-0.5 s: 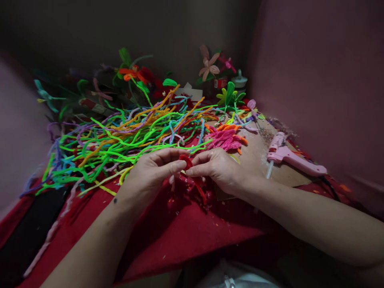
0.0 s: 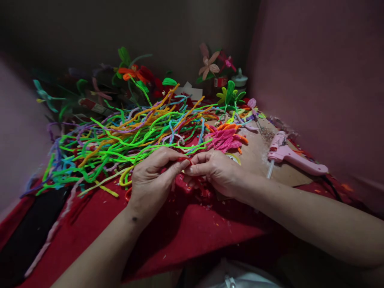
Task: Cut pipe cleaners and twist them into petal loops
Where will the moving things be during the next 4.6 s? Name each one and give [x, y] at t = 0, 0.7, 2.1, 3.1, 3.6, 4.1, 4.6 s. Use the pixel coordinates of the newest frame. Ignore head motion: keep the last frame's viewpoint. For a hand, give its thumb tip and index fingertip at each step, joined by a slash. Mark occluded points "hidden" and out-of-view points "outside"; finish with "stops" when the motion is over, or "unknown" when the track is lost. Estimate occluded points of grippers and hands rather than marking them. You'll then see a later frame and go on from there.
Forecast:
left hand: [187, 161]/[188, 162] [189, 166]/[193, 168] [183, 157]/[184, 159] [188, 172]/[185, 172] [187, 174]/[186, 172] [189, 171]/[188, 166] [189, 169]/[186, 163]
right hand: [186, 174]/[190, 172] [187, 177]/[190, 178] [187, 171]/[193, 175] [192, 167]/[188, 168] [193, 168]/[187, 169] [189, 170]/[190, 170] [186, 170]/[190, 170]

